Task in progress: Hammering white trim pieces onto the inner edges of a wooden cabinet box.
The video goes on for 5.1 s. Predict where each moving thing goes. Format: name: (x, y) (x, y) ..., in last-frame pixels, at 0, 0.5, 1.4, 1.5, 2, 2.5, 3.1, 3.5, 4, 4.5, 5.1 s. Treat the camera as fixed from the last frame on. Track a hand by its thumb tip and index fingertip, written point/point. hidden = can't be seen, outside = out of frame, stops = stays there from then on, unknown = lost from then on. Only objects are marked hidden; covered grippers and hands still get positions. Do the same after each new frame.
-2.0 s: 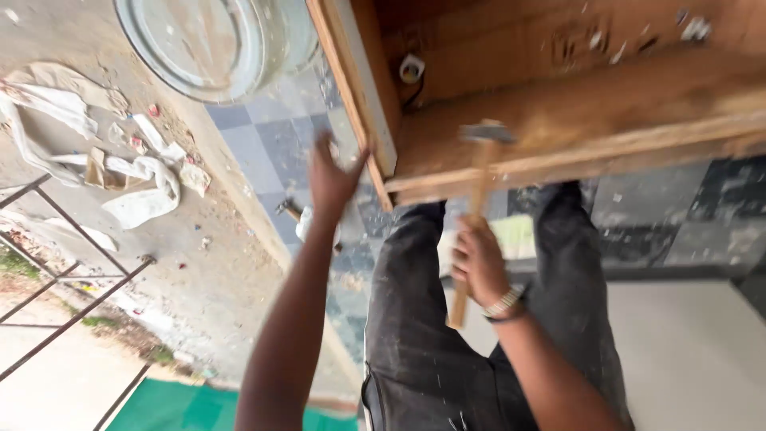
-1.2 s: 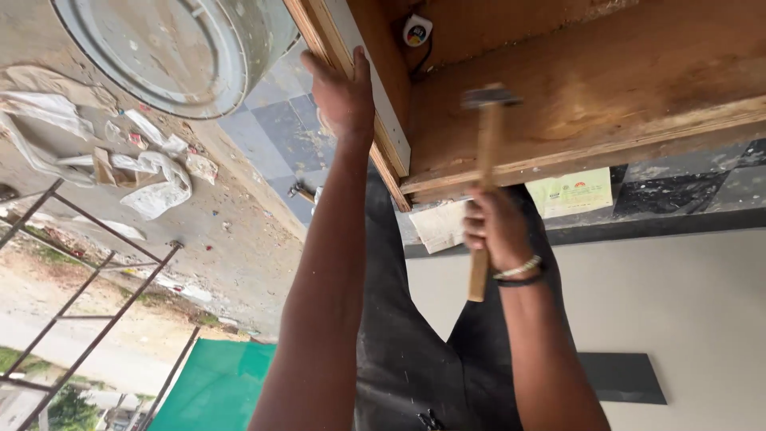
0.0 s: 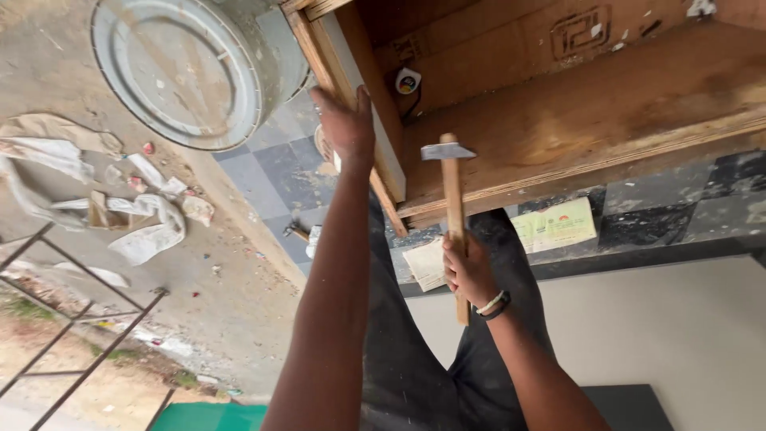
wooden-handled cross-peen hammer: (455, 213) (513, 294) (603, 418) (619, 402) (759, 407) outside (568, 204) (460, 96) (427, 59) (431, 59) (490, 121)
left hand: (359, 92)/(323, 91) (368, 134)/(327, 126) (261, 361)/(258, 355) (269, 366)/(264, 356) outside/(494, 430) (484, 418)/(450, 394) (397, 118)/(338, 81) (367, 74)/(324, 25) (363, 94)/(328, 93) (365, 93)/(332, 94) (372, 96)/(313, 78)

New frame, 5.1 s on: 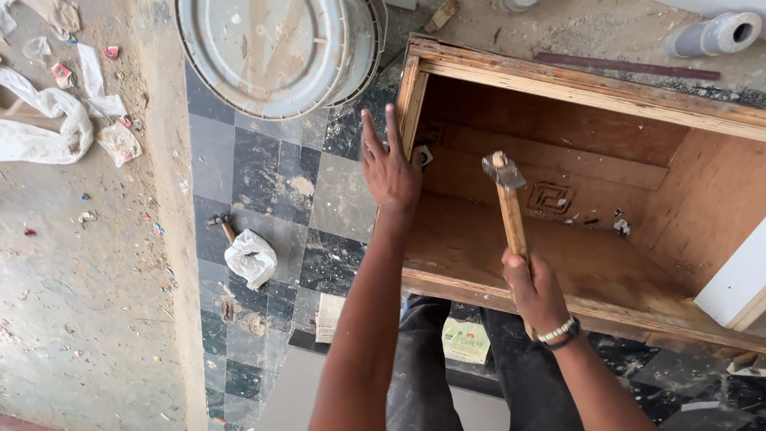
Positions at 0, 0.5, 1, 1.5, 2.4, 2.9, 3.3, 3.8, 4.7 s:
wooden-handled cross-peen hammer: (512, 224) (587, 306) (603, 381) outside outside outside outside outside outside
white laminated plywood trim strip: (759, 354) (759, 354) (759, 354) (759, 354) (759, 354) outside outside outside outside
left hand: (418, 149)/(387, 106) (414, 125)/(409, 71) (545, 323)/(548, 310) (577, 416)/(558, 388) outside outside outside outside outside
right hand: (513, 254)/(505, 263) (590, 332)/(573, 341) (613, 422)/(601, 420) outside (757, 391)/(761, 396) (743, 362)/(757, 378) outside outside outside

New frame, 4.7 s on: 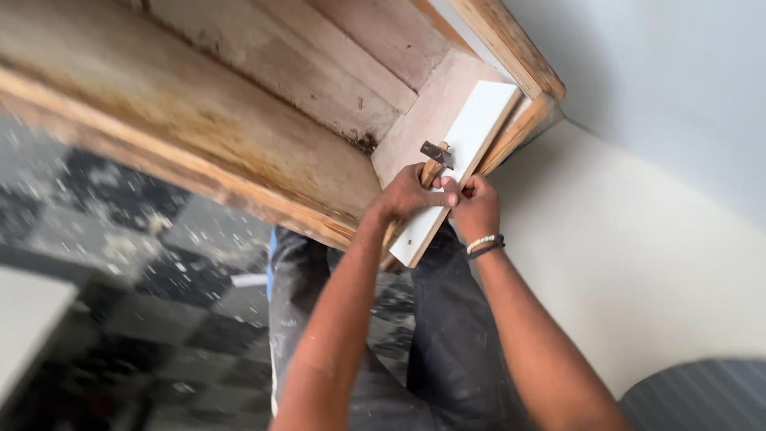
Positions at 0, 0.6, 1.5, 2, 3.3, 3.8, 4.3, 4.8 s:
wooden-handled cross-peen hammer: (427, 175) (430, 172) (422, 167) (423, 160) (545, 154) (510, 182) (503, 150) (504, 159)
white laminated plywood trim strip: (456, 171) (467, 154) (472, 140) (462, 135) (454, 153) (454, 142) (447, 133) (447, 138)
left hand: (455, 193)/(435, 174) (440, 204)/(434, 161) (435, 191)/(424, 174) (440, 181)/(425, 173) (455, 182)/(429, 155) (456, 175)/(430, 148) (453, 168)/(424, 142) (452, 171)/(421, 146)
right hand: (443, 174)/(456, 192) (485, 155)/(465, 88) (479, 153)/(446, 124) (471, 157)/(458, 131) (524, 174)/(513, 167) (497, 181)/(493, 192) (498, 145)/(495, 160) (494, 149)/(491, 163)

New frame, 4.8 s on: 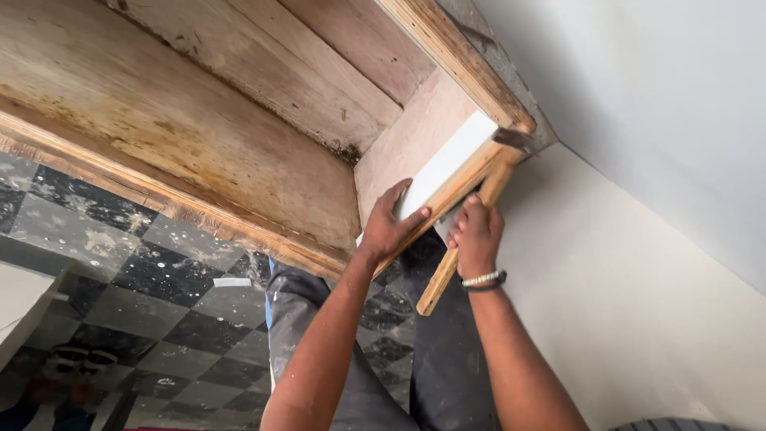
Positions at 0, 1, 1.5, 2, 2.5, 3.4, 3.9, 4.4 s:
wooden-handled cross-peen hammer: (479, 210) (486, 198) (508, 209) (492, 200) (520, 232) (405, 251) (479, 289) (464, 286)
white laminated plywood trim strip: (433, 175) (435, 172) (436, 173) (436, 171) (436, 171) (407, 185) (426, 187) (423, 191)
left hand: (430, 212)/(406, 182) (434, 211)/(409, 181) (434, 211)/(409, 180) (434, 212)/(409, 181) (419, 236)/(385, 204) (375, 238)/(371, 216) (380, 277)/(373, 239) (373, 281)/(369, 238)
right hand: (470, 198)/(466, 212) (472, 195)/(469, 205) (486, 204)/(481, 219) (475, 199)/(469, 217) (506, 235)/(505, 244) (399, 262)/(399, 257) (468, 296)/(463, 289) (449, 295)/(449, 285)

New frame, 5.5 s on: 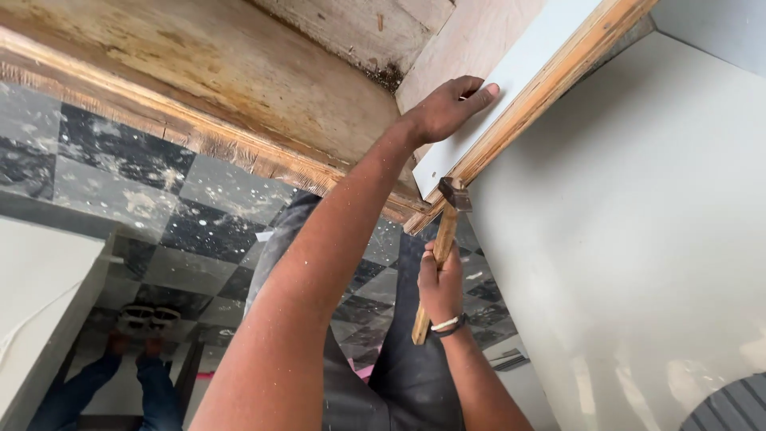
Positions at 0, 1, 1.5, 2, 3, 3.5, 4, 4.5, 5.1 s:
wooden-handled cross-peen hammer: (442, 245) (499, 276) (527, 212) (331, 199) outside hidden hidden hidden hidden
white laminated plywood trim strip: (509, 81) (491, 58) (235, 304) outside outside outside outside outside outside
left hand: (499, 88)/(485, 88) (495, 126)/(453, 65) (225, 395)/(237, 341) outside outside outside outside outside unknown
right hand: (433, 254)/(436, 248) (482, 286)/(481, 278) (519, 245)/(516, 234) unknown

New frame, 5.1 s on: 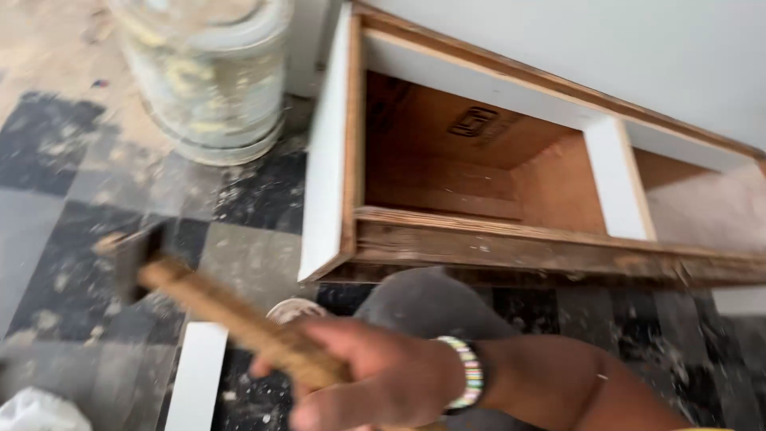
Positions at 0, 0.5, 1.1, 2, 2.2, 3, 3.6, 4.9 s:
wooden-handled cross-peen hammer: (245, 326) outside (294, 348) (279, 350) (273, 345) (272, 343) (271, 335) (292, 314)
white laminated plywood trim strip: (197, 378) (197, 378) (197, 378) (197, 378) (197, 378) (197, 378) (204, 421) (180, 391)
left hand: (167, 295)/(151, 289) (178, 414)/(172, 411) (207, 385)/(200, 385) (207, 373)/(202, 373) (206, 371)/(202, 372) (209, 376)/(200, 376) (239, 378)/(179, 397) (108, 418)/(95, 423)
right hand: (311, 410)/(270, 378) outside/(162, 390) (309, 366)/(296, 357) (311, 367)/(312, 358) (305, 367)/(306, 359) (307, 364)/(310, 361) (297, 357)/(298, 353) (316, 348)/(318, 347)

